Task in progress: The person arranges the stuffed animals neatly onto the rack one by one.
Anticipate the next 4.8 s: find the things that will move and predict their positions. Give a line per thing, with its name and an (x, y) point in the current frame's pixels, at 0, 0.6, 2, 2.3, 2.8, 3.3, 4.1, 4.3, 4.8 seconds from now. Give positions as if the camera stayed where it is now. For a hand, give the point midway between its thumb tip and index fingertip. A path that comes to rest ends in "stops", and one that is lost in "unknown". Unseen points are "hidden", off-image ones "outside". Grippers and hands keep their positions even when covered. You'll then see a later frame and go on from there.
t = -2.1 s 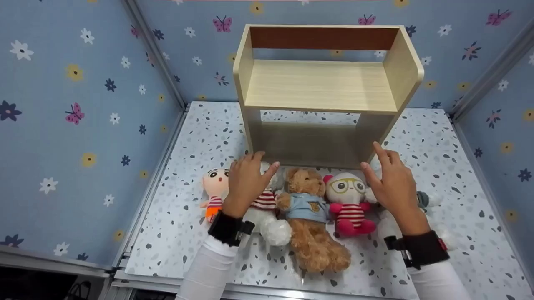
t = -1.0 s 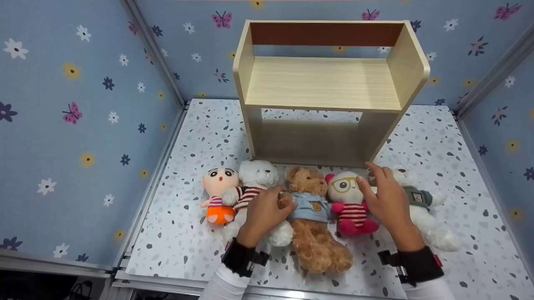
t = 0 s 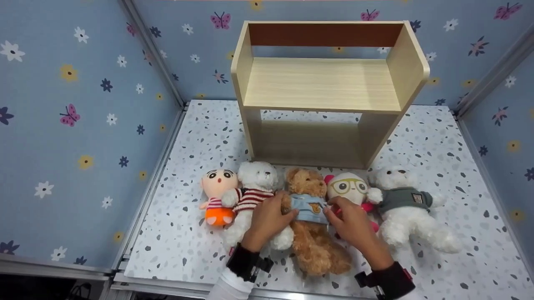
right hand: (320, 203) (314, 212) (311, 213) (311, 213) stops

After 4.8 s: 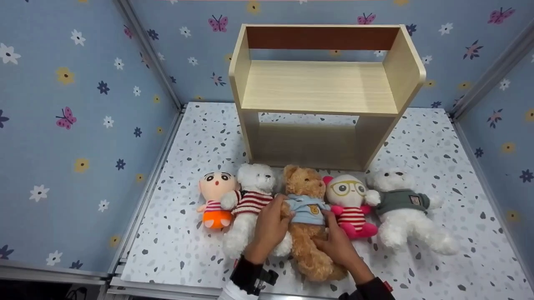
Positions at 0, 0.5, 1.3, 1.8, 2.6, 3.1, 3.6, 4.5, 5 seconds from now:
brown teddy bear in blue hoodie: (306, 212) (307, 210) (307, 207) (309, 205) (312, 203) (313, 204) stops
left hand: (287, 202) (287, 199) (289, 194) (289, 192) stops
right hand: (310, 220) (309, 218) (310, 216) (313, 212) (317, 214) (318, 211) (319, 208) (317, 208) (313, 206)

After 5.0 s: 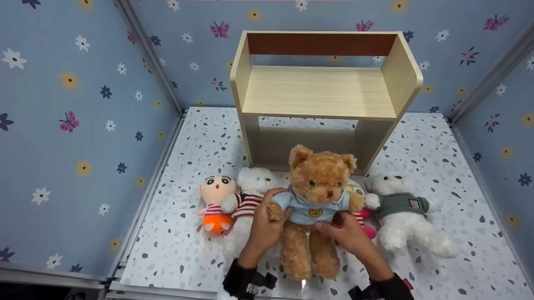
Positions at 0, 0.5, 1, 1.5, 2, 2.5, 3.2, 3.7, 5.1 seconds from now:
brown teddy bear in blue hoodie: (315, 209) (318, 210) (320, 208) (322, 208) (329, 200) (336, 186) (344, 154) (346, 139) (331, 87)
left hand: (285, 194) (289, 195) (291, 193) (292, 191) (282, 181) (260, 144) (257, 125) stops
right hand: (313, 209) (313, 208) (316, 206) (318, 206) (325, 200) (331, 188) (340, 156) (341, 138) (335, 84)

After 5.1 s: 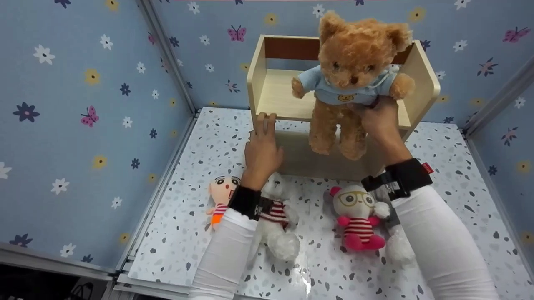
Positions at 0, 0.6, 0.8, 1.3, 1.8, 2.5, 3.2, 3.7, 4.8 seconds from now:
brown teddy bear in blue hoodie: (345, 92) (339, 87) (339, 84) (338, 77) (339, 68) stops
right hand: (350, 90) (347, 85) (344, 85) (342, 81) (339, 74) (338, 76) (341, 77) (345, 80) (361, 100)

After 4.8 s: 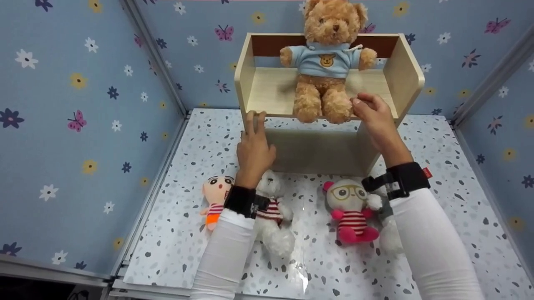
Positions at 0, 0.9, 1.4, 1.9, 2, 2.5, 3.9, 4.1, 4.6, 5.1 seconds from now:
left hand: (261, 125) (262, 125) (262, 125) (263, 127) (264, 129) (287, 163) (334, 213) (331, 211) (325, 207) (325, 206)
right hand: (349, 94) (335, 134) (309, 176) (304, 209) (304, 214) (304, 229) (314, 241) (316, 244) (332, 233) (347, 218)

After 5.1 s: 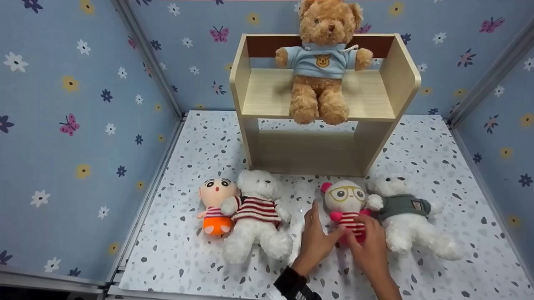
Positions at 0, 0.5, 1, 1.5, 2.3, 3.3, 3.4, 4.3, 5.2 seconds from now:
left hand: (323, 208) (324, 210) (330, 214) (332, 218) (333, 223) (328, 226) (328, 227) (327, 227) (328, 218)
right hand: (345, 220) (348, 215) (350, 215) (346, 217) (342, 220) (343, 230) stops

